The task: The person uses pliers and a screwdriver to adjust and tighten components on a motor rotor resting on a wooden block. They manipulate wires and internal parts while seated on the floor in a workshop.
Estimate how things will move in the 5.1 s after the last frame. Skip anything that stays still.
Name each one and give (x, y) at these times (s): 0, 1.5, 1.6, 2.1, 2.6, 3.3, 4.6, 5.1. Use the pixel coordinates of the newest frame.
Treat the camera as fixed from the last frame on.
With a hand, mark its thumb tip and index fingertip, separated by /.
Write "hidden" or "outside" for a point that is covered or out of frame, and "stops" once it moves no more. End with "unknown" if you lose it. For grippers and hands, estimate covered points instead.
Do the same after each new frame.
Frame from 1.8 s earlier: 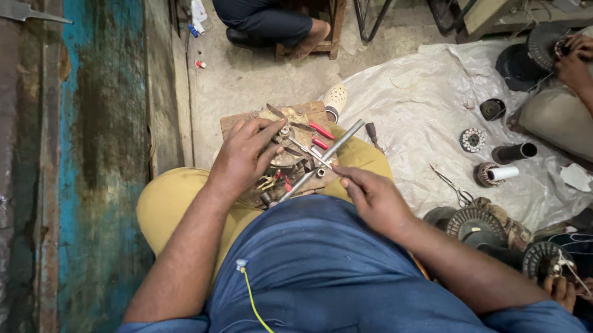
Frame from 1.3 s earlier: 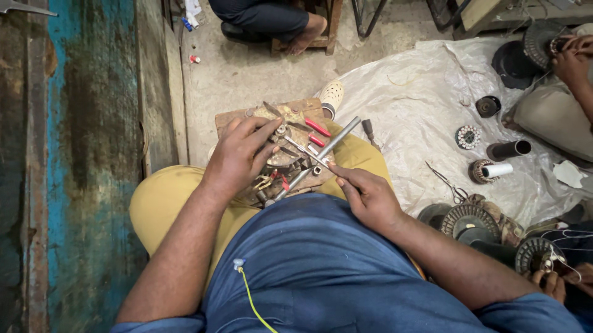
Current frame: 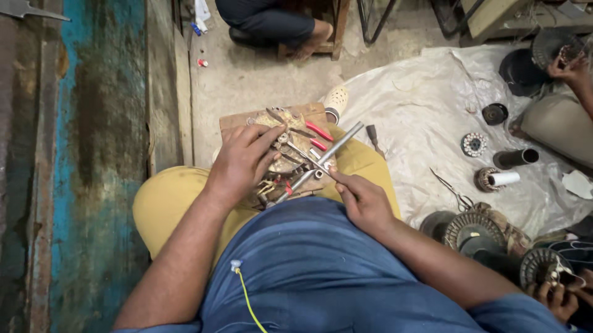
green-handled screwdriver: (328, 173) (327, 174) (326, 174) (328, 168) (342, 156) (375, 159) (397, 189) (395, 186)
small rusty metal fan blade: (281, 140) (282, 139) (282, 139) (282, 136) (219, 130) (213, 133) (215, 143) (224, 139)
left hand: (277, 155)/(281, 126) (300, 171)/(280, 129) (300, 170)/(281, 129) (290, 164)/(280, 128) (207, 114)/(230, 113) (192, 133)/(216, 119) (214, 148)/(213, 144) (213, 140)/(212, 130)
right hand: (341, 183)/(335, 168) (340, 186)/(333, 173) (340, 186)/(333, 173) (341, 180)/(333, 169) (352, 178)/(349, 158) (382, 183)/(380, 160) (392, 214)/(391, 199) (389, 209)/(389, 195)

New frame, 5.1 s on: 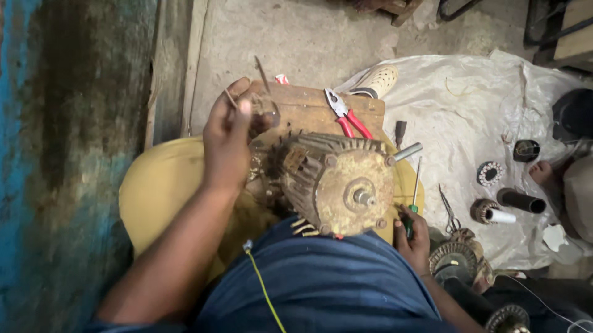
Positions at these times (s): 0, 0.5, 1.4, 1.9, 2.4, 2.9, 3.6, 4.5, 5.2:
green-handled screwdriver: (414, 201) (414, 197) (416, 193) (416, 189) (513, 112) (427, 7) (356, 17) (315, 108) (347, 117)
small rusty metal fan blade: (257, 105) (258, 97) (274, 98) (271, 86) (254, 38) (249, 35) (268, 30) (268, 39) (273, 42)
left hand: (243, 104)/(242, 86) (249, 99)/(251, 75) (264, 91)/(271, 79) (266, 75)/(273, 66) (253, 24)/(259, 5) (238, 12)/(243, 2) (251, 22)/(260, 10) (248, 19)/(267, 15) (250, 18)/(267, 3)
right hand: (398, 222)/(404, 207) (398, 218)/(404, 204) (400, 210)/(406, 196) (399, 201)/(406, 186) (468, 145)/(486, 124) (385, 83)/(401, 42) (348, 80)/(347, 39) (333, 139)/(324, 108) (363, 140)/(357, 109)

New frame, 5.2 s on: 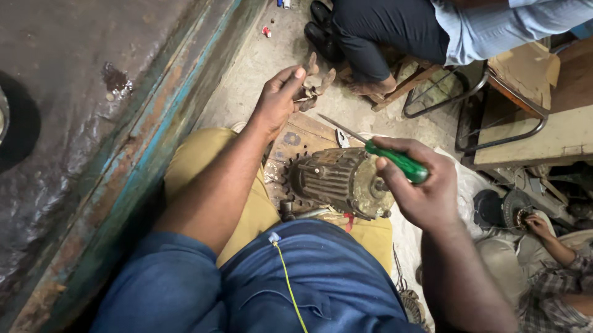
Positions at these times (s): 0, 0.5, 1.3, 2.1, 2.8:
green-handled screwdriver: (369, 145) (360, 134) (383, 113) (398, 134) (328, 108)
small rusty metal fan blade: (311, 89) (313, 92) (312, 108) (314, 101) (312, 87)
left hand: (303, 68)/(314, 64) (309, 77)/(315, 59) (314, 86)/(319, 95) (313, 77)/(318, 83) (304, 65)/(314, 57)
right hand: (378, 162)/(376, 141) (368, 152)/(368, 134) (420, 107)/(400, 106) (423, 139)/(415, 132) (317, 108)/(316, 90)

